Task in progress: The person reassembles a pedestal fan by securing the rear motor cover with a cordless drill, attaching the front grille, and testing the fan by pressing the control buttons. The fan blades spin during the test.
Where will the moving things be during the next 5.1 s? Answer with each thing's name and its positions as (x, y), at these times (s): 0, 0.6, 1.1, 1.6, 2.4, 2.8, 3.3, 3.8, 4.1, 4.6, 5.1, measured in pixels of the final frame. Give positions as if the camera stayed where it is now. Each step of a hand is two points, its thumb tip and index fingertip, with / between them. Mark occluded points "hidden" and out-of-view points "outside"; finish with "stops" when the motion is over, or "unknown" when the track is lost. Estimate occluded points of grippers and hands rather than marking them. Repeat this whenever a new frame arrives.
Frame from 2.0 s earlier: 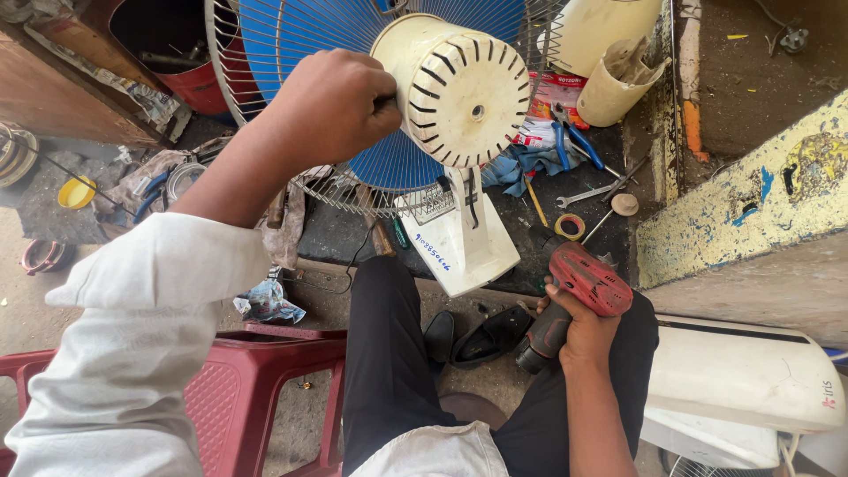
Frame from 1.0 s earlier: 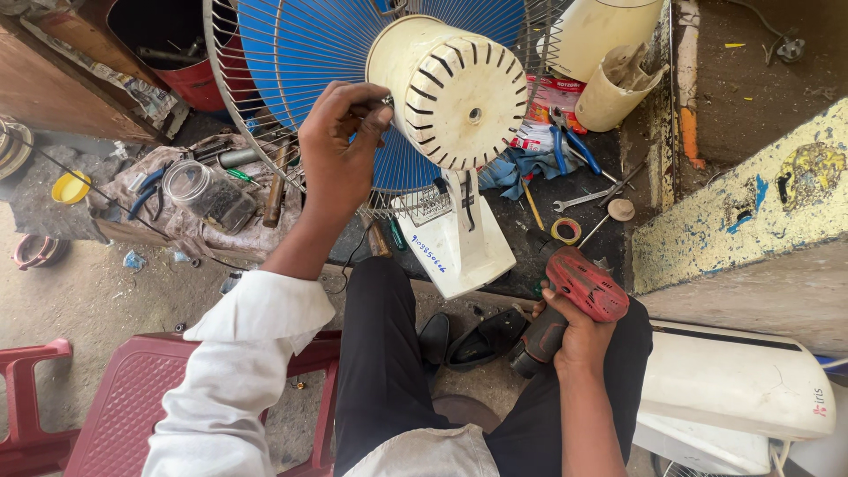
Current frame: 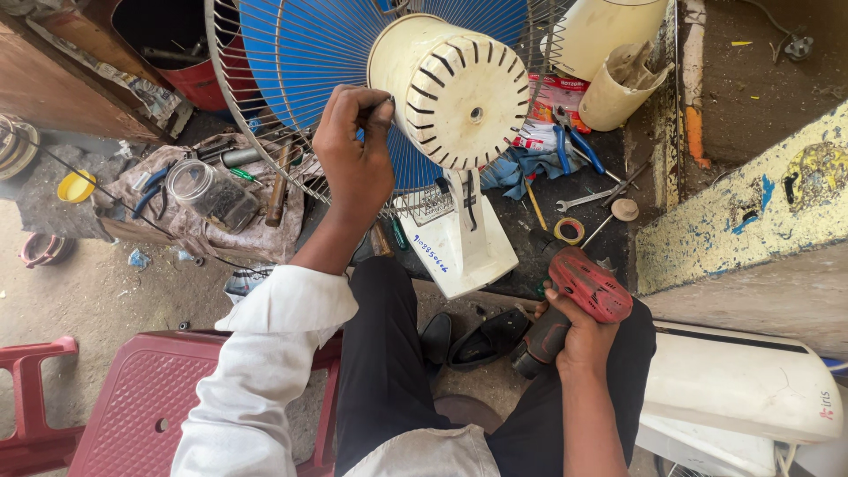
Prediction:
cream table fan with blue blades: (403, 86) (403, 86) (403, 86) (403, 86) (406, 100) (419, 100) (434, 106) (480, 116) (492, 157) (469, 165) (499, 142)
red and black cordless drill: (574, 302) (576, 305) (574, 292) (539, 239) (586, 225) stops
left hand: (387, 101)/(383, 99) (377, 115)/(377, 92) (427, 297)/(428, 282) (430, 293)/(430, 287) (423, 291)/(421, 286) (365, 284)/(344, 270) (378, 285)/(353, 263) (378, 290)/(352, 269) (384, 285)/(358, 264) (395, 275)/(371, 254) (402, 275)/(384, 258)
right hand: (548, 293)/(568, 272) (551, 297)/(570, 275) (549, 301)/(567, 278) (549, 269)/(559, 229) (447, 233)/(468, 201) (507, 204)/(502, 174) (501, 185)/(537, 160) (510, 162)/(530, 142) (539, 177)/(552, 158) (694, 376)/(744, 266) (760, 203)/(753, 105)

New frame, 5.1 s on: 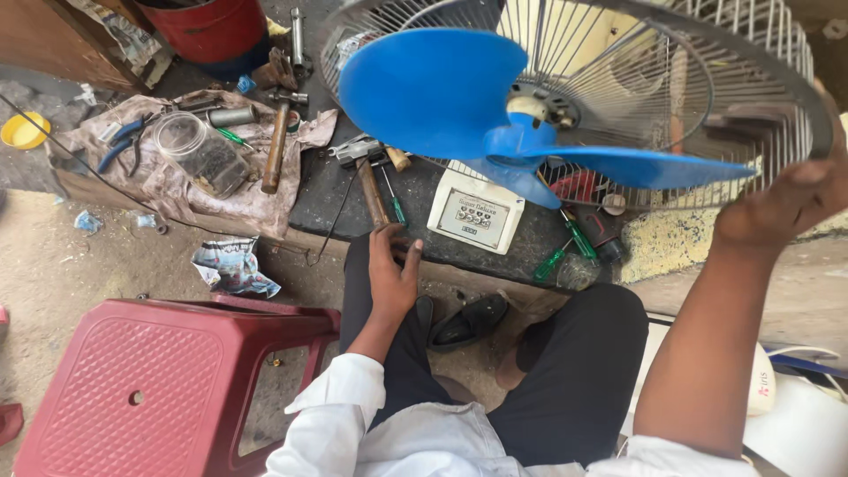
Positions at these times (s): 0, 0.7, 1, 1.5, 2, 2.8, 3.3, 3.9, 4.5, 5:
cream table fan with blue blades: (550, 113) (435, 95) (414, 96) (397, 94) (398, 93) (402, 96) (404, 90) (470, 81) (482, 77) (463, 83)
left hand: (419, 244)/(402, 226) (427, 247)/(409, 229) (432, 246)/(415, 226) (399, 210)/(399, 198) (383, 129)/(402, 118) (397, 111)/(400, 104) (396, 104)/(375, 69) (437, 26)/outside (451, 26)/outside (421, 37)/(396, 9)
right hand: (811, 167)/(798, 91) (402, 235)/(501, 159) (438, 257)/(499, 184) (486, 115)/(493, 121) (496, 119)/(499, 112) (483, 111)/(486, 121) (479, 122)/(499, 96) stops

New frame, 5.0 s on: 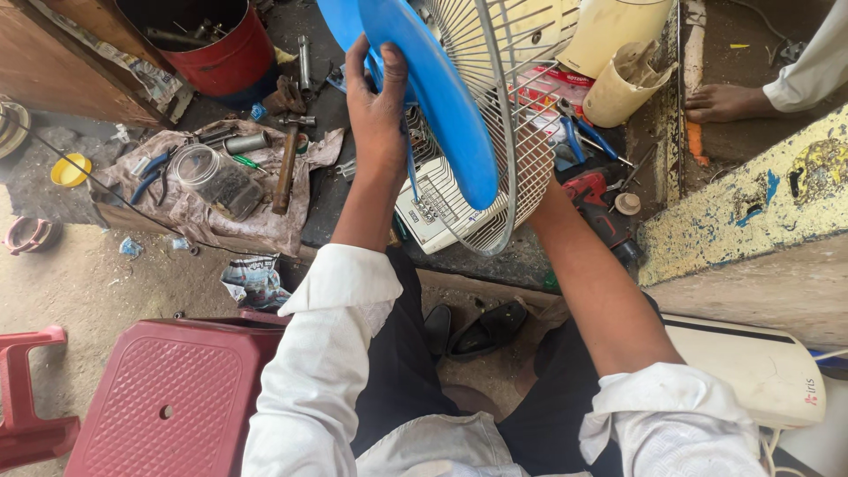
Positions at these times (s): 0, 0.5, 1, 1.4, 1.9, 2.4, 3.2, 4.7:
cream table fan with blue blades: (453, 93) (448, 89) (450, 85) (457, 93) (456, 89) (455, 85) (449, 85) (566, 100)
left hand: (390, 59)/(372, 32) (384, 58)/(371, 39) (385, 58)/(374, 38) (392, 62)/(380, 39) (391, 59)/(379, 39) (391, 57)/(373, 40) (395, 70)/(365, 38) (455, 243)/(432, 219)
right hand: (470, 127)/(482, 99) (476, 125)/(481, 97) (448, 163)/(454, 133) (445, 161)/(452, 130) (449, 160)/(455, 129) (485, 138)/(486, 113) (488, 114)/(480, 94) (742, 111)/(762, 81)

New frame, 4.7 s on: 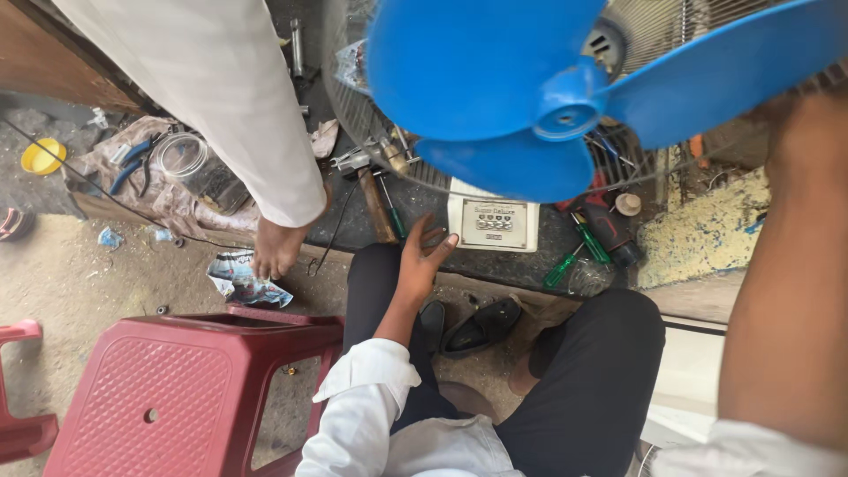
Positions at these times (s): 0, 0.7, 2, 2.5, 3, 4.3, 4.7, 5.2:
cream table fan with blue blades: (570, 86) (540, 102) stops
left hand: (454, 237)/(429, 212) (464, 244)/(442, 218) (478, 293)/(473, 261) (474, 292)/(471, 261) (469, 294)/(465, 264) (487, 275)/(472, 224) (491, 265)/(492, 211) (491, 263)/(493, 212)
right hand: (750, 99)/(772, 66) (741, 162)/(779, 140) outside outside outside (494, 267)/(506, 237) (501, 265)/(509, 243) (502, 264)/(507, 245)

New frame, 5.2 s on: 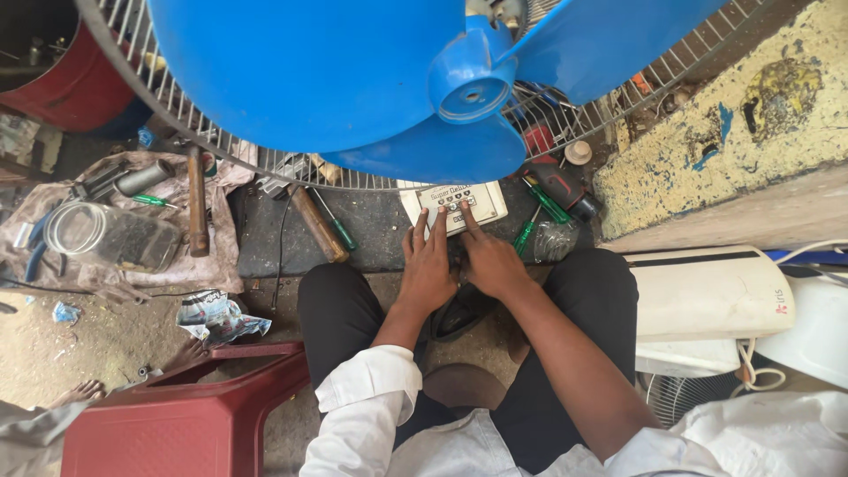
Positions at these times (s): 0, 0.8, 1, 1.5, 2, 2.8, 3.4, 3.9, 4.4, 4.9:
cream table fan with blue blades: (457, 77) (457, 77) (457, 77) (457, 77) (457, 77) (457, 77) (457, 77) (458, 56) stops
left hand: (452, 266)/(440, 213) (452, 262)/(442, 206) (450, 266)/(436, 207) (444, 263)/(439, 207) (448, 265)/(440, 209) (445, 264)/(441, 210) (456, 248)/(446, 205) (526, 130)/(380, 116) (462, 88)/(437, 32) (444, 94)/(448, 30)
right hand: (465, 262)/(465, 240) (465, 261)/(463, 238) (470, 262)/(467, 241) (463, 256)/(462, 239) (467, 263)/(464, 239) (460, 259)/(461, 246) (462, 261)/(460, 240) (448, 266)/(448, 234) (450, 265)/(453, 244) (452, 266)/(454, 246)

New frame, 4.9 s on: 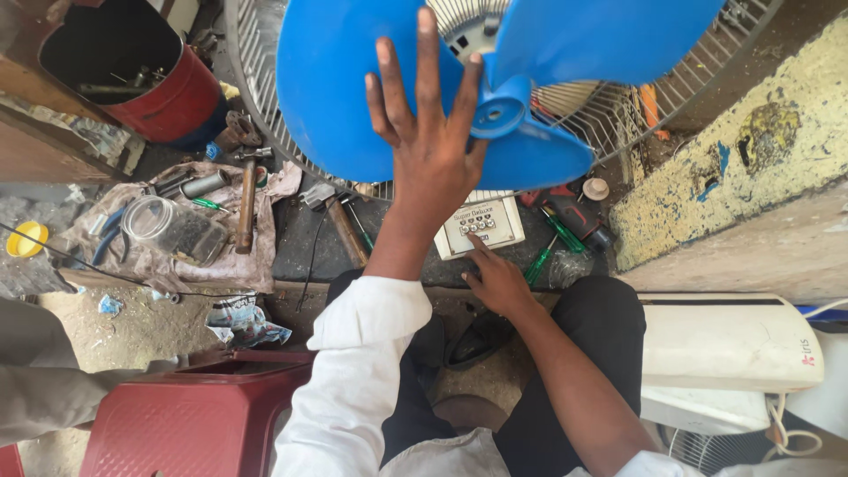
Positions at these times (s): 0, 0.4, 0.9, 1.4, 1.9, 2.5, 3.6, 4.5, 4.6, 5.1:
left hand: (474, 114)/(481, 64) (449, 249)/(455, 222) (459, 299)/(452, 273) (459, 287)/(446, 263) (462, 288)/(447, 247) (465, 290)/(452, 248) (462, 295)/(455, 237) stops
right hand: (467, 278)/(470, 260) (529, 223)/(547, 195) (477, 239)/(495, 202) (484, 272)/(489, 257) (473, 277)/(477, 260) (470, 281)/(477, 258) (474, 282)/(478, 252) (468, 277)/(479, 259) stops

